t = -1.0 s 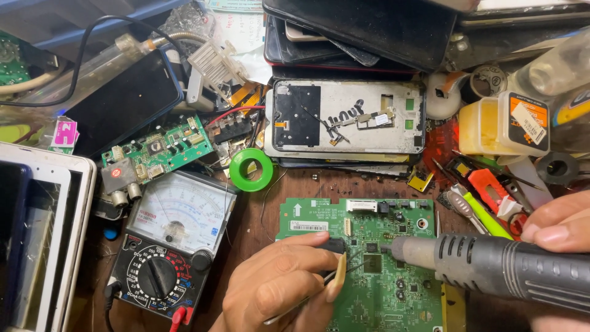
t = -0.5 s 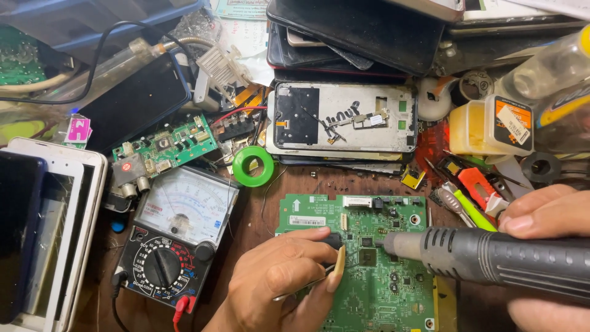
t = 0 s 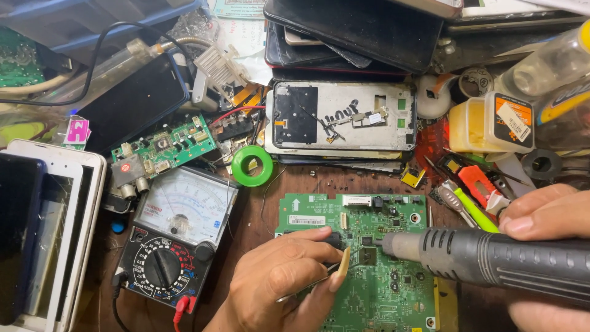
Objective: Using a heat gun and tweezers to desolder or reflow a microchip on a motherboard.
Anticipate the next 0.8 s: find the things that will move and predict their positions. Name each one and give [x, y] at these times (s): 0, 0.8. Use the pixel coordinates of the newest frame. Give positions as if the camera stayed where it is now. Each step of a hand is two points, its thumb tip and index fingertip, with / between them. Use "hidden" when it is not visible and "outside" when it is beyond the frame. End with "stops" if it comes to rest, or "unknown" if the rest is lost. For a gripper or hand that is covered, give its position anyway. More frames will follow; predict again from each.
right hand: [520, 246]/[503, 217] [521, 288]/[508, 229]

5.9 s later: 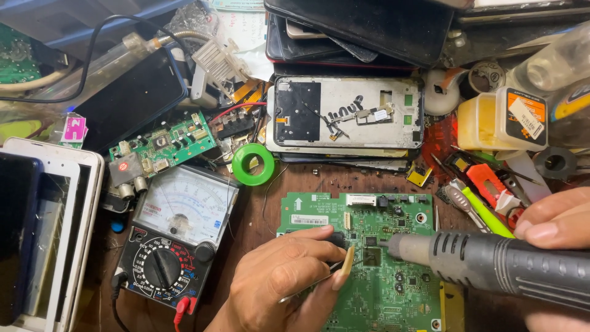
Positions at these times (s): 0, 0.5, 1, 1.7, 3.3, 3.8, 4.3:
metal tweezers: [321, 279] [319, 280] [308, 272] [310, 283] stops
left hand: [341, 272]/[327, 270] [342, 275]/[325, 271] [322, 268]/[303, 268] [323, 281]/[311, 273] [327, 289]/[314, 281] stops

